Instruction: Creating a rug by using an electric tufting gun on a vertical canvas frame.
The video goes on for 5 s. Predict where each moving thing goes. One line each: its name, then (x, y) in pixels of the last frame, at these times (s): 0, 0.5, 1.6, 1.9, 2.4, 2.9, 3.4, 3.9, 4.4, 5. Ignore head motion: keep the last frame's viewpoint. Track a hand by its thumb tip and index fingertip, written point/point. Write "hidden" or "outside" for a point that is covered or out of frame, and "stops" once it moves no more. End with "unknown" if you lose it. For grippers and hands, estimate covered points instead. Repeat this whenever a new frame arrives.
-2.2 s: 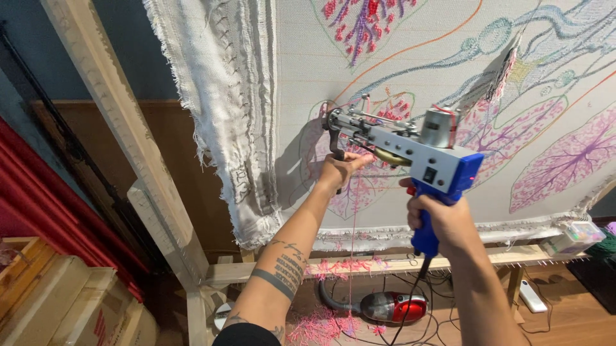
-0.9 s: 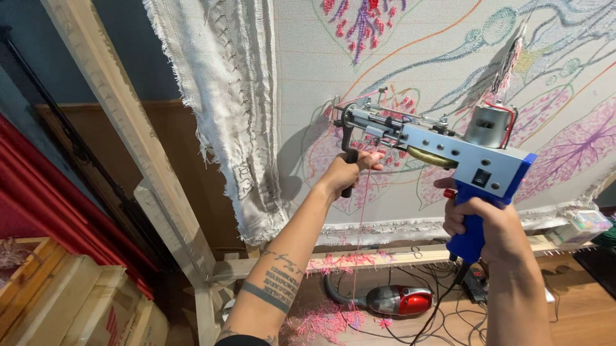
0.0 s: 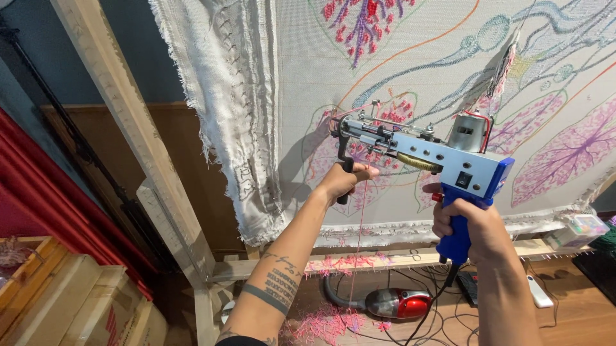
blue and silver electric tufting gun: (435, 157) (412, 150) (417, 140) (439, 145) (470, 155) (466, 163) (463, 165) (446, 160) (424, 150) (399, 147)
pink yarn strand: (362, 223) (352, 211) (341, 205) (368, 207) (379, 214) (379, 218) (379, 222) (370, 220) (359, 212) (349, 205)
left hand: (376, 173)/(375, 174) (364, 154)/(359, 154) (369, 145)/(365, 142) (378, 154)/(381, 154) (391, 161)/(392, 164) (392, 167)/(394, 164) (389, 165)/(388, 169) (382, 169)/(381, 171) (372, 160)/(370, 162) (361, 145)/(357, 148)
right hand: (448, 214)/(428, 190) (404, 196)/(399, 178) (410, 189)/(404, 170) (451, 203)/(432, 174) (483, 219)/(461, 190) (482, 224)/(457, 198) (476, 223)/(449, 198) (461, 217)/(437, 191) (430, 204)/(413, 181) (390, 192)/(386, 176)

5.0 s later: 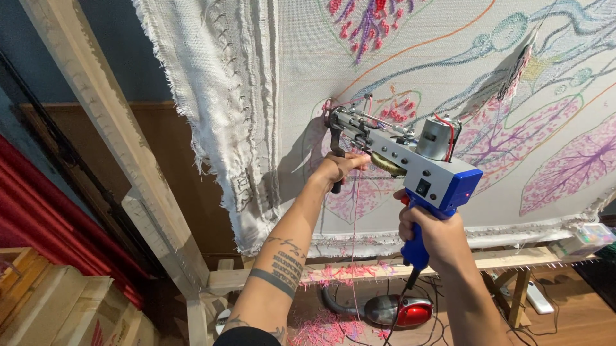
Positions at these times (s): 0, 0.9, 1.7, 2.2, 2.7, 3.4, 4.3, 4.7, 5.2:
blue and silver electric tufting gun: (412, 163) (429, 159) (481, 183) (473, 202) (478, 204) (486, 208) (479, 213) stops
pink yarn strand: (354, 221) (353, 221) (381, 226) (405, 230) (413, 229) (421, 232) (413, 237) stops
left hand: (368, 157)/(363, 159) (378, 160)/(376, 154) (401, 165)/(398, 166) (348, 135)/(339, 137) (357, 135)/(347, 131) (337, 116)/(337, 117) (338, 112)/(340, 110) (343, 129)/(336, 123) (326, 120)/(329, 130)
right hand: (405, 218)/(400, 200) (424, 215)/(421, 197) (486, 251)/(462, 215) (475, 260)/(455, 228) (480, 265)/(461, 233) (487, 269)/(474, 241) (483, 276)/(478, 252) (479, 278)/(469, 250) (480, 279)/(460, 248)

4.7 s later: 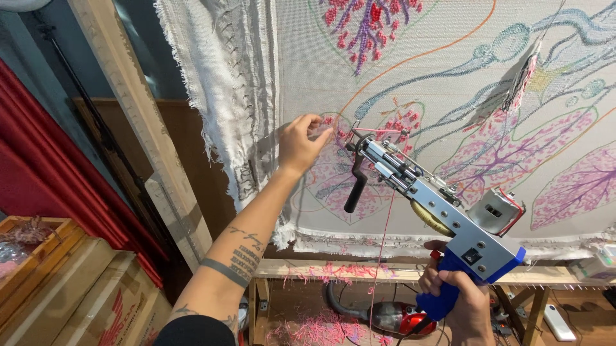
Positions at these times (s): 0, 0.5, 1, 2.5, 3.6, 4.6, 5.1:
blue and silver electric tufting gun: (445, 212) (443, 213) (437, 208) (395, 165) (420, 169) (456, 193) (455, 194)
pink yarn strand: (385, 233) (382, 234) (371, 236) (351, 214) (358, 220) (384, 234) (377, 241)
left hand: (329, 129)/(322, 123) (310, 120)/(313, 129) (369, 193)/(370, 177) (358, 159)/(359, 161) (367, 166)/(373, 162) (390, 183)/(391, 182) (385, 192)/(384, 189)
right hand: (444, 276)/(438, 249) (441, 276)/(428, 245) (433, 269)/(422, 242) (380, 214)/(380, 194) (414, 224)/(408, 197) (459, 260)/(439, 224) (460, 261)/(441, 233)

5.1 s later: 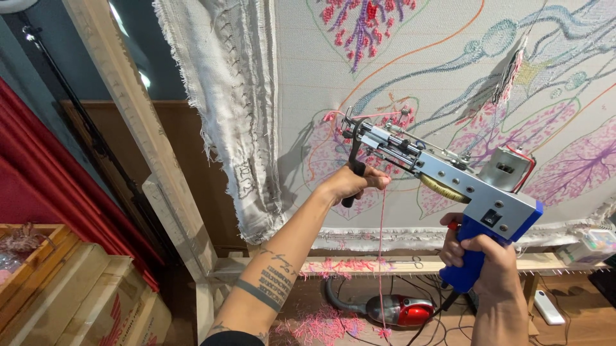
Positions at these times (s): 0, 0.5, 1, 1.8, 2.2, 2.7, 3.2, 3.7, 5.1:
blue and silver electric tufting gun: (456, 182) (448, 187) (449, 190) (448, 193) (447, 187) (442, 184) (434, 169) (419, 160) (418, 154)
pink yarn strand: (381, 231) (372, 235) (389, 233) (374, 243) (376, 240) (374, 237) (375, 224) (370, 217) (365, 210)
left hand: (388, 184)/(386, 181) (374, 201)/(374, 200) (384, 187)/(386, 185) (383, 201)/(381, 201) (380, 196)/(381, 195) (380, 192)/(380, 191) (379, 167)/(379, 169) (372, 158)/(369, 157) (372, 153)/(371, 149)
right hand: (465, 244)/(445, 219) (462, 247)/(438, 216) (464, 250)/(439, 221) (468, 253)/(445, 225) (466, 246)/(441, 222) (459, 242)/(433, 212) (443, 225)/(422, 199) (420, 213)/(409, 190) (412, 205)/(405, 183)

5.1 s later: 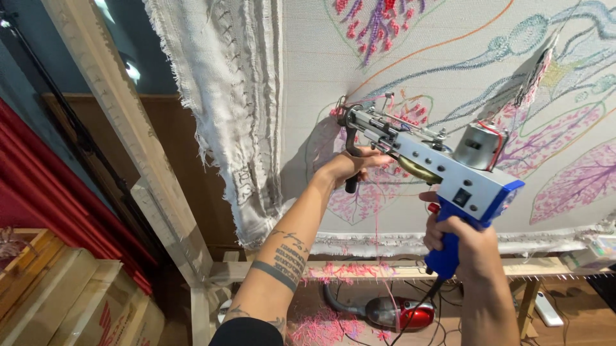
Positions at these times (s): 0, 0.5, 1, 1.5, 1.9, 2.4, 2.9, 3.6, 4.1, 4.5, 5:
blue and silver electric tufting gun: (441, 166) (481, 185) (489, 193) (502, 205) (510, 216) (510, 225) (505, 226) (494, 224) (479, 228) (478, 228) (467, 201)
pink yarn strand: (376, 223) (405, 240) (399, 244) (420, 247) (438, 255) (440, 262) (437, 262) (428, 260) (394, 268) (391, 270) (404, 253)
left hand: (386, 161)/(384, 155) (406, 182)/(408, 179) (417, 183)/(415, 183) (399, 187)/(401, 182) (345, 130)/(343, 119) (348, 146)/(351, 145) (345, 127)/(346, 129) (376, 176)/(371, 179) (400, 218)/(404, 218) (400, 229)/(397, 231) (397, 194)/(396, 196)
right hand: (437, 227)/(428, 201) (487, 255)/(464, 221) (498, 268)/(475, 229) (512, 280)/(485, 239) (516, 289)/(490, 249) (518, 296)/(494, 256) (514, 297)/(487, 258) (509, 297)/(481, 256) (507, 300)/(471, 262) (505, 302)/(470, 264) (486, 270)/(460, 236)

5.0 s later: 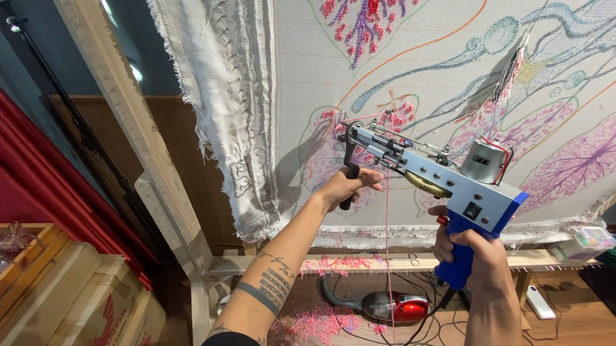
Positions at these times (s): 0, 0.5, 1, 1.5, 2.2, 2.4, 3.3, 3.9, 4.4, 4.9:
blue and silver electric tufting gun: (441, 179) (431, 169) (414, 158) (396, 155) (416, 153) (441, 162) (399, 193) (331, 241) (330, 251) (315, 244)
pink yarn strand: (387, 231) (376, 222) (370, 215) (367, 209) (384, 211) (393, 217) (350, 252) (351, 292) (319, 292) (308, 298)
left hand: (379, 176)/(380, 180) (371, 167)/(372, 172) (368, 157)/(364, 158) (356, 145)/(355, 144) (371, 153)/(374, 147) (379, 167)/(390, 159) (328, 198)/(341, 201) (289, 260)/(297, 260) (287, 266)/(292, 271) (277, 262)/(291, 266)
right hand: (455, 238)/(434, 210) (441, 225)/(421, 200) (413, 210)/(403, 188) (388, 203)/(381, 184) (411, 206)/(410, 191) (447, 222)/(433, 190) (434, 222)/(412, 207) (323, 119)/(324, 115) (324, 114)/(324, 113) (330, 130)/(332, 132)

